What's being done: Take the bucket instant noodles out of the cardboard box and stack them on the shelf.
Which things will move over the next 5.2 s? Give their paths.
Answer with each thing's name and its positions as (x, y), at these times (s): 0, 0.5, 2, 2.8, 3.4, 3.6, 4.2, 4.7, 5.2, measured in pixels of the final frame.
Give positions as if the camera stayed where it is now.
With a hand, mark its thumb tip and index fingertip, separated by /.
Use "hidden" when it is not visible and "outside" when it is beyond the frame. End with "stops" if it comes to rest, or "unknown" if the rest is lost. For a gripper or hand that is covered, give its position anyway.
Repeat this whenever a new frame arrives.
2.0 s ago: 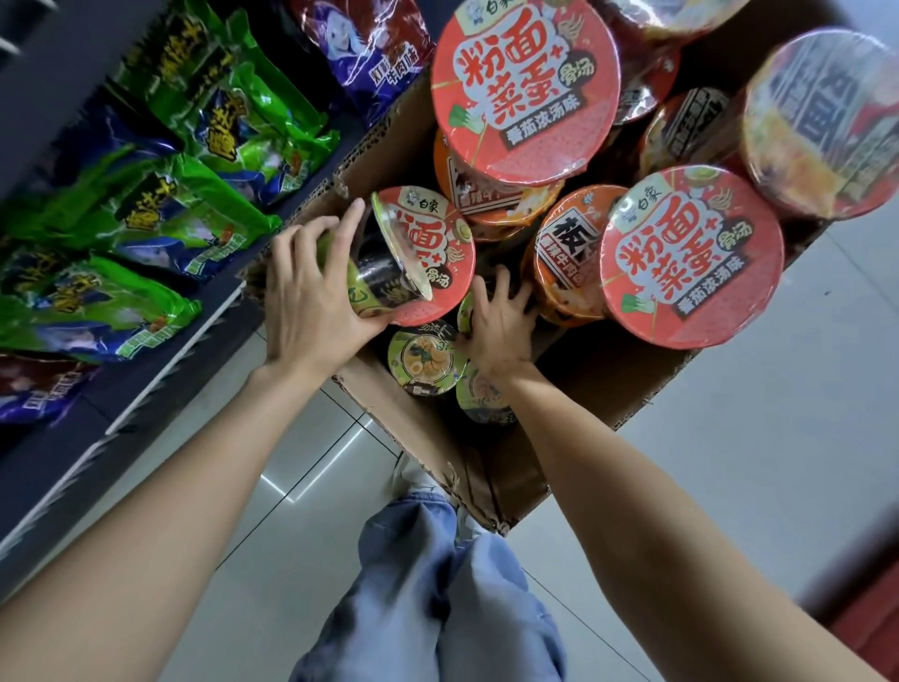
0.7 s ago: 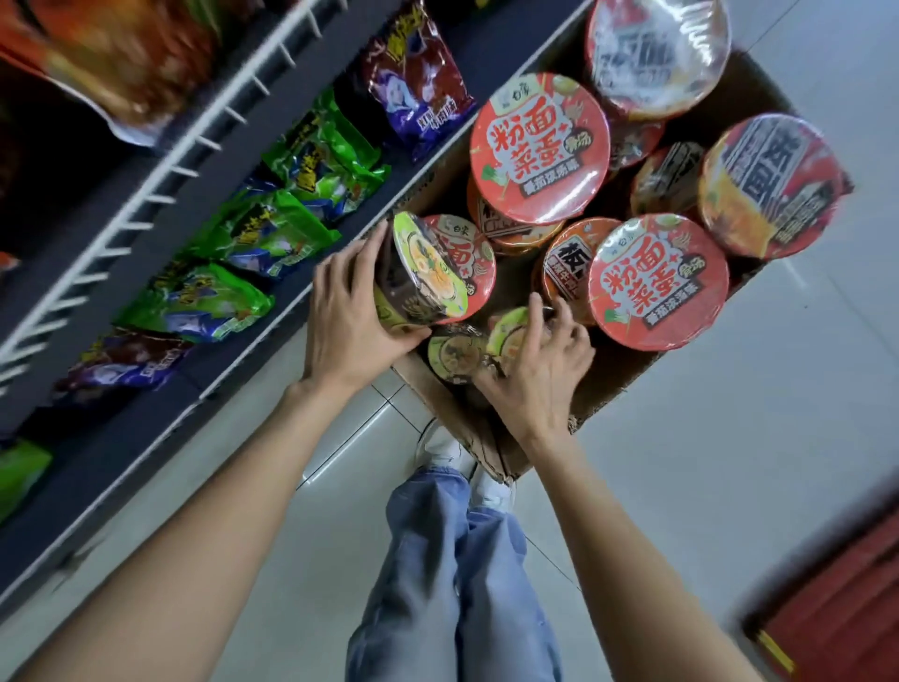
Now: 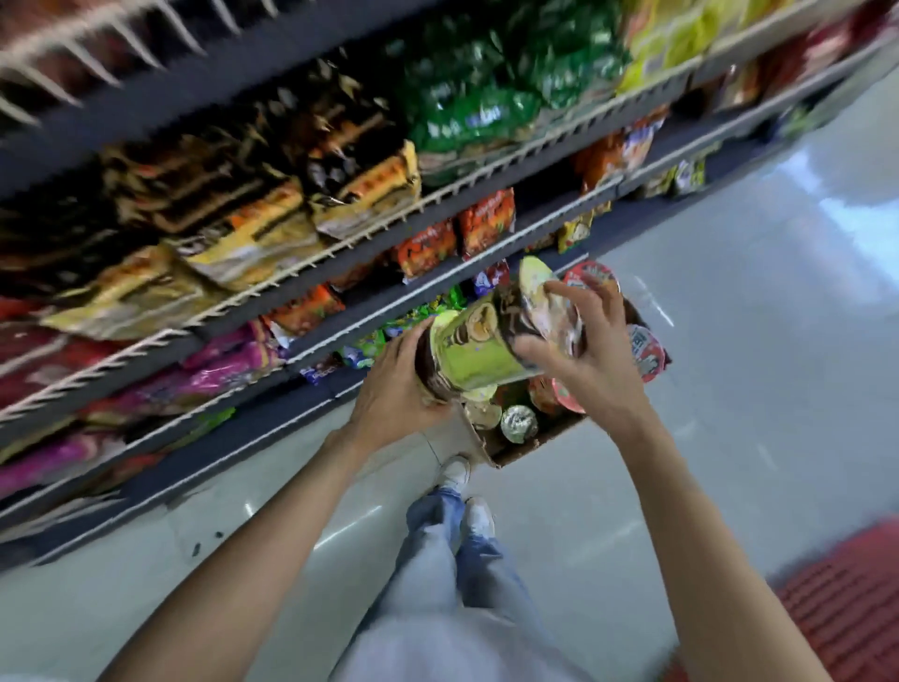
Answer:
green and black noodle cup: (438, 368) (41, 405) hidden hidden hidden hidden hidden hidden hidden
green and black noodle cup: (503, 330) outside hidden hidden hidden hidden hidden hidden hidden
left hand: (458, 402)/(428, 316) (122, 472)/outside unknown
right hand: (513, 344)/(538, 288) outside unknown

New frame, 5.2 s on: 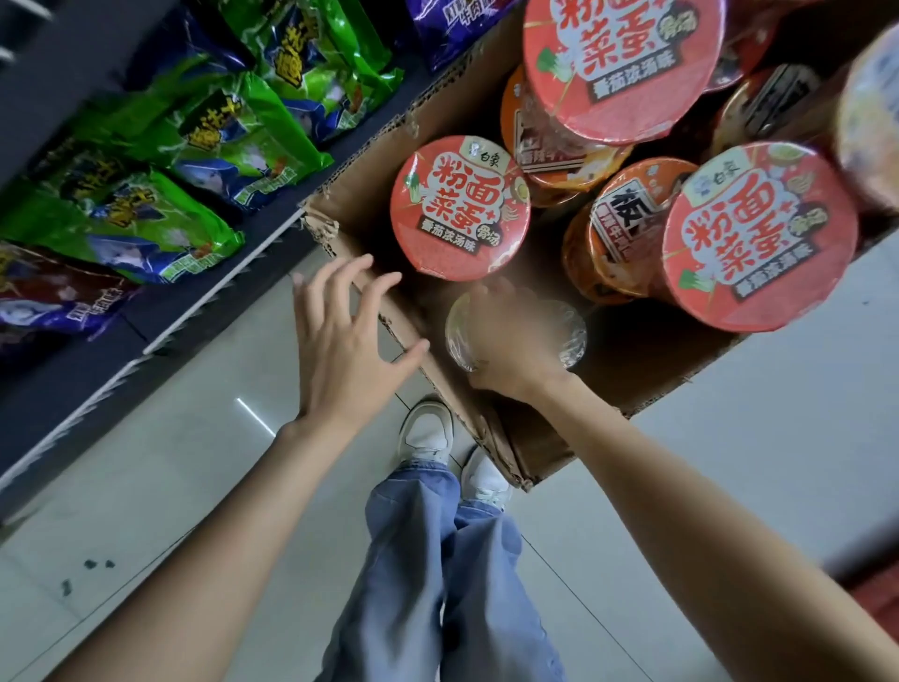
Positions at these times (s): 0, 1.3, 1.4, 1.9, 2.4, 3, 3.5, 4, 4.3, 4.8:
green and black noodle cup: (480, 332) (400, 244) (397, 244) outside hidden hidden hidden hidden hidden hidden
left hand: (423, 336)/(391, 275) (399, 243)/(354, 194) (396, 245)/(351, 195) unknown
right hand: (472, 382)/(477, 278) (514, 334)/(497, 297) (505, 347)/(511, 294) unknown

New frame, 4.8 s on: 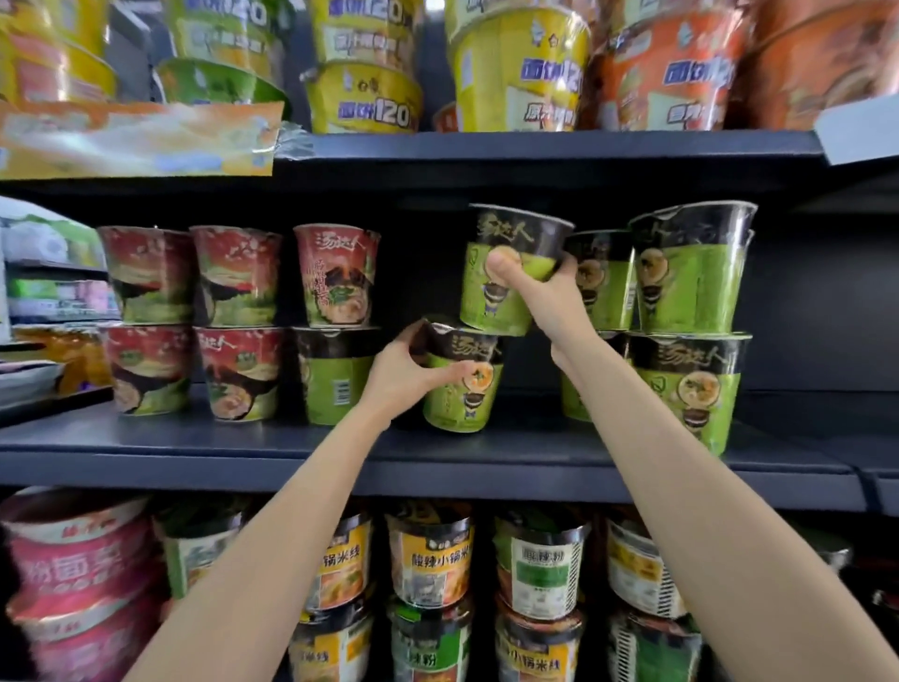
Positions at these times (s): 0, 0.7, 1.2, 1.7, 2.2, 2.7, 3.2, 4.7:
green and black noodle cup: (511, 269) (459, 275) (475, 275) stops
left hand: (472, 366)/(443, 333) (455, 368)/(413, 325) (797, 607)/(780, 592) outside outside outside outside outside
right hand: (492, 256)/(547, 248) (471, 311)/(503, 275) (881, 595)/(855, 570) unknown

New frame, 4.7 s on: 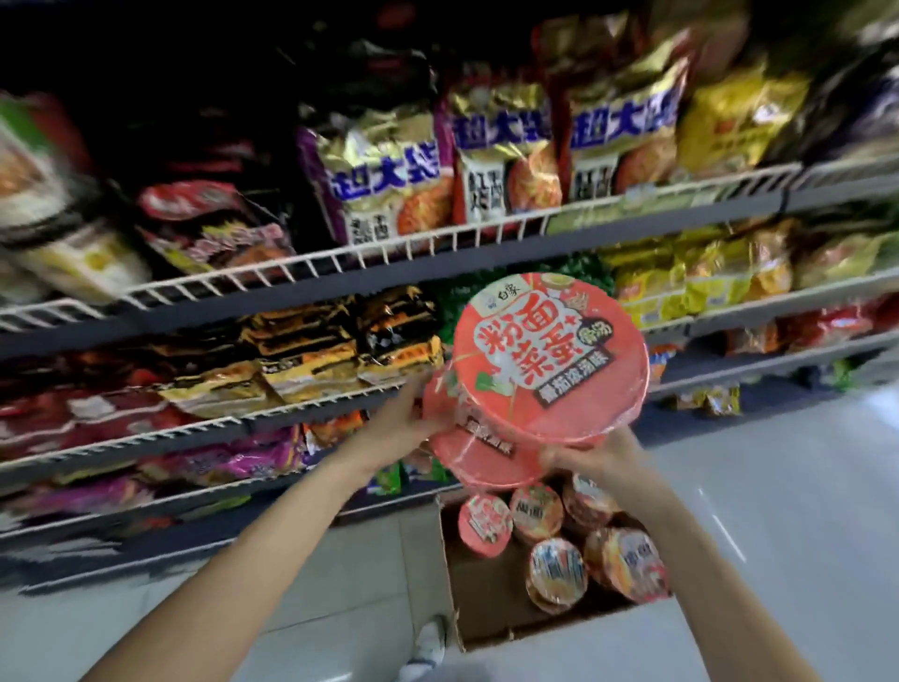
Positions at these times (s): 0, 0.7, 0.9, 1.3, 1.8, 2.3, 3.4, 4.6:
pink noodle bucket: (485, 439) (104, 56) outside outside outside outside hidden hidden
pink noodle bucket: (551, 359) hidden hidden hidden outside outside hidden hidden
pink noodle bucket: (485, 523) (485, 523) (485, 523) (485, 523) (485, 523) (485, 523) (485, 523) (505, 527)
left hand: (466, 409)/(450, 370) (233, 179)/outside unknown
right hand: (531, 457)/(545, 397) outside unknown

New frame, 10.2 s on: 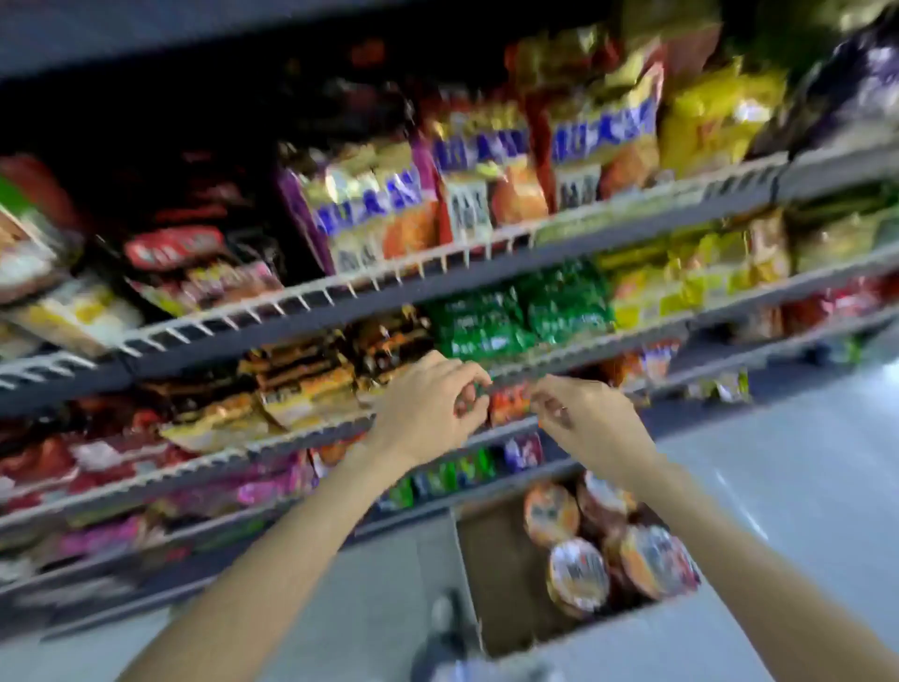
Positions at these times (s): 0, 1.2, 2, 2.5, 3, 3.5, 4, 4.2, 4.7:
red and orange noodle bucket: (607, 495) (607, 495) (593, 484) (634, 485) (729, 419) outside outside outside outside
red and orange noodle bucket: (656, 561) (655, 543) (654, 541) (692, 461) (785, 345) outside outside outside outside
left hand: (487, 391)/(488, 385) (608, 502)/(594, 500) (587, 491)/(567, 491) (645, 485)/(614, 463) (692, 395)/(674, 361) outside/(863, 89) outside outside outside
right hand: (534, 407)/(526, 395) (663, 546)/(667, 507) (665, 540)/(660, 515) (719, 462)/(717, 440) (807, 447)/(792, 378) outside outside outside outside

